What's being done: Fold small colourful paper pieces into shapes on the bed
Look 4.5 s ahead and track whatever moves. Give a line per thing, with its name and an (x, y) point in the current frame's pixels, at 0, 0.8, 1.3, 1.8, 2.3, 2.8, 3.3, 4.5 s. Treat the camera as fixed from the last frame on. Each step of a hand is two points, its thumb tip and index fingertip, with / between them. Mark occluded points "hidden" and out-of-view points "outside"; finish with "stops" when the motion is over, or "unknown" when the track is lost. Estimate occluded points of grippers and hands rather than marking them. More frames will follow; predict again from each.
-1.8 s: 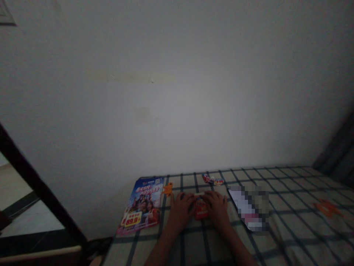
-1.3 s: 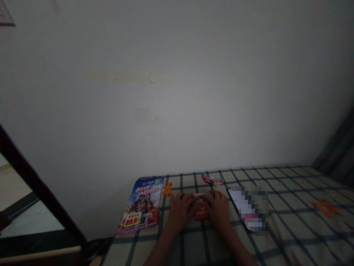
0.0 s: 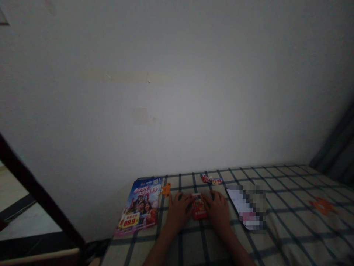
left hand: (194, 207)/(195, 199) (194, 206)/(195, 200) (193, 207)/(194, 199) (193, 206)/(194, 199) (194, 207)/(195, 199) (194, 208)/(195, 199) (193, 208)/(194, 199) (198, 216)/(194, 199)
right hand: (206, 201)/(202, 194) (206, 202)/(203, 195) (206, 201)/(203, 194) (207, 200)/(203, 194) (205, 196)/(203, 196) (204, 197)/(203, 195) (205, 202)/(203, 196) (208, 215)/(203, 196)

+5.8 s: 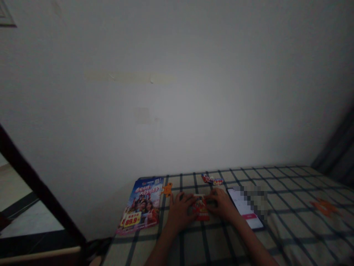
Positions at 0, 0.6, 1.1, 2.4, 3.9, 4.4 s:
right hand: (207, 207)/(205, 199) (209, 218)/(205, 198) (208, 211)/(205, 198) (207, 205)/(207, 204) (206, 200)/(205, 196) (209, 211)/(206, 198)

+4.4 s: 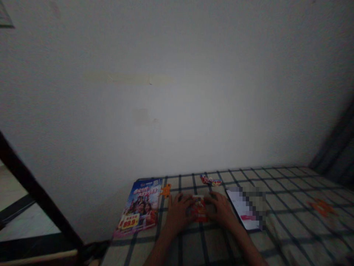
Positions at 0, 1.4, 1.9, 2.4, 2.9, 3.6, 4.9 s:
red and white printed paper piece: (199, 208) (200, 209) (200, 209) (199, 209) (200, 208) (200, 208) (194, 201)
left hand: (196, 216)/(196, 200) (196, 216)/(196, 200) (196, 217)/(196, 201) (196, 217)/(195, 200) (197, 217)/(196, 200) (196, 216)/(195, 200) (189, 205)/(186, 193)
right hand: (207, 212)/(204, 199) (206, 205)/(206, 205) (205, 197)/(204, 197) (206, 195)/(203, 195) (205, 201)/(205, 202) (208, 216)/(208, 217) (201, 210)/(199, 198)

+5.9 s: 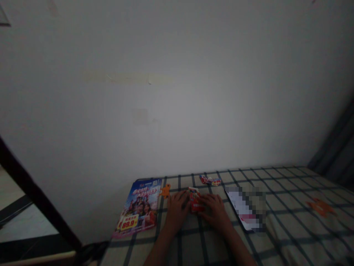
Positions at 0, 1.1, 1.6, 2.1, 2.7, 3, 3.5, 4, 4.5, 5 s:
red and white printed paper piece: (195, 200) (202, 201) (205, 198) (203, 198) (197, 201) (196, 199) stops
left hand: (188, 202)/(189, 193) (194, 213)/(197, 203) (194, 211)/(196, 204) (194, 212)/(196, 205) (192, 210)/(195, 202) (192, 209)/(194, 202) (190, 208)/(193, 203) (191, 209)/(193, 206) (195, 211)/(197, 206) (194, 209)/(194, 205)
right hand: (200, 213)/(198, 200) (213, 199)/(211, 196) (215, 201)/(212, 197) (209, 204)/(207, 198) (208, 205)/(202, 198) (206, 207)/(200, 203) (204, 213)/(200, 201) (203, 207)/(202, 199) (204, 205)/(199, 201) (203, 207)/(196, 200)

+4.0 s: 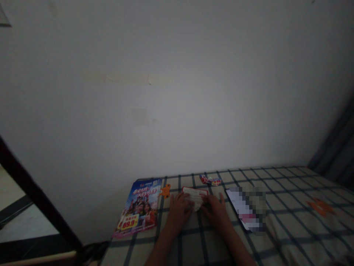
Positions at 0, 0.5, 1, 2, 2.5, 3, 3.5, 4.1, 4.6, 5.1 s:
right hand: (203, 207)/(202, 199) (204, 204)/(200, 201) (203, 207)/(196, 200) (204, 211)/(196, 207) (203, 211)/(195, 205) (203, 211)/(195, 203) (204, 211)/(196, 204) (203, 212)/(195, 204) (205, 213)/(197, 208) (204, 215)/(197, 212)

